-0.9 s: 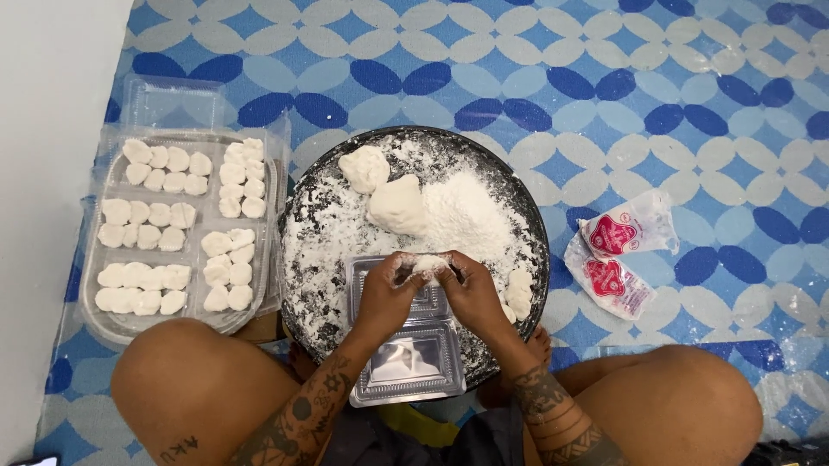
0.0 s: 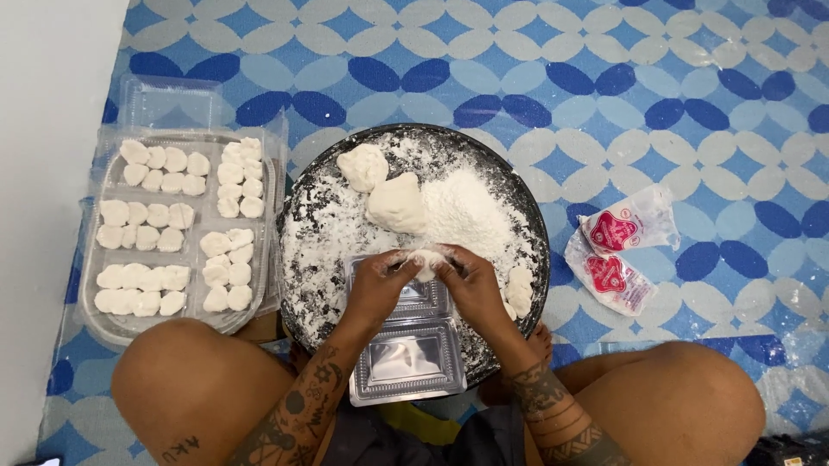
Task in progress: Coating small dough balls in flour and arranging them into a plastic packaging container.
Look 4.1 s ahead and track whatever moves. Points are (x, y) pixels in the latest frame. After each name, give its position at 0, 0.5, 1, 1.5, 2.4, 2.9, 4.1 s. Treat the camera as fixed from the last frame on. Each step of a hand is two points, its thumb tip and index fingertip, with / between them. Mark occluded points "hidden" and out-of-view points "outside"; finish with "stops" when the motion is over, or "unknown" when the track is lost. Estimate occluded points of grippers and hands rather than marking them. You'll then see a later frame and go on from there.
left hand: (418, 263)/(419, 260) (409, 265)/(408, 263) (399, 262)/(399, 260) (405, 271)/(403, 260) (414, 264)/(416, 262) (411, 260)/(412, 261) (420, 282)/(415, 268)
right hand: (434, 264)/(429, 250) (429, 271)/(423, 251) (422, 283)/(429, 244) (437, 259)/(427, 243) (433, 273)/(432, 243) (432, 267)/(422, 254) (477, 278)/(478, 270)

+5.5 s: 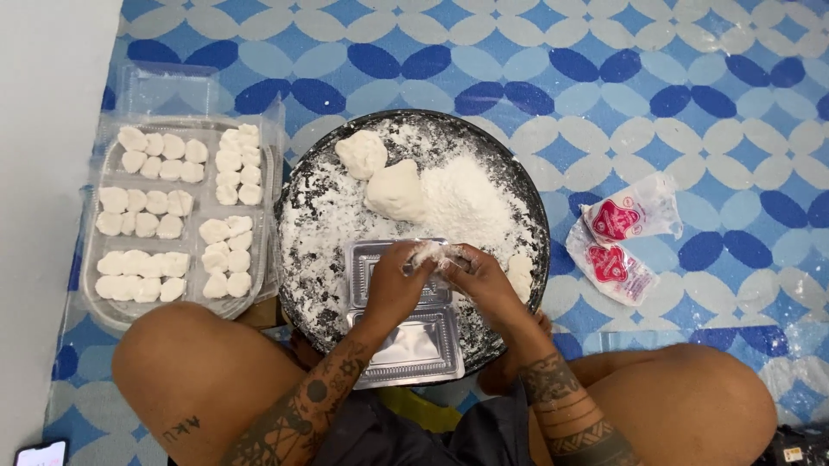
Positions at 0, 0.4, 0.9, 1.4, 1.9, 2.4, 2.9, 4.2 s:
small white dough ball: (422, 254) (390, 237) (380, 259) (388, 260) (388, 255) (395, 259) (408, 256) (401, 263)
small round dough ball: (449, 255) (432, 249) (405, 262) (405, 259) (411, 249) (417, 255) (424, 258) (424, 258)
small white dough piece: (521, 265) (521, 265) (521, 265) (521, 265) (521, 265) (521, 265) hidden (510, 250)
left hand: (431, 263)/(425, 251) (382, 242)/(384, 234) (379, 269)/(373, 246) (384, 271)/(381, 252) (386, 269)/(384, 249) (396, 273)/(391, 259) (404, 281)/(415, 265) (409, 277)/(400, 255)
right hand: (442, 261)/(436, 251) (453, 249)/(444, 236) (411, 267)/(413, 250) (413, 272)/(415, 254) (421, 264)/(415, 251) (421, 284)/(416, 262) (475, 248)/(470, 234) (513, 257)/(518, 250)

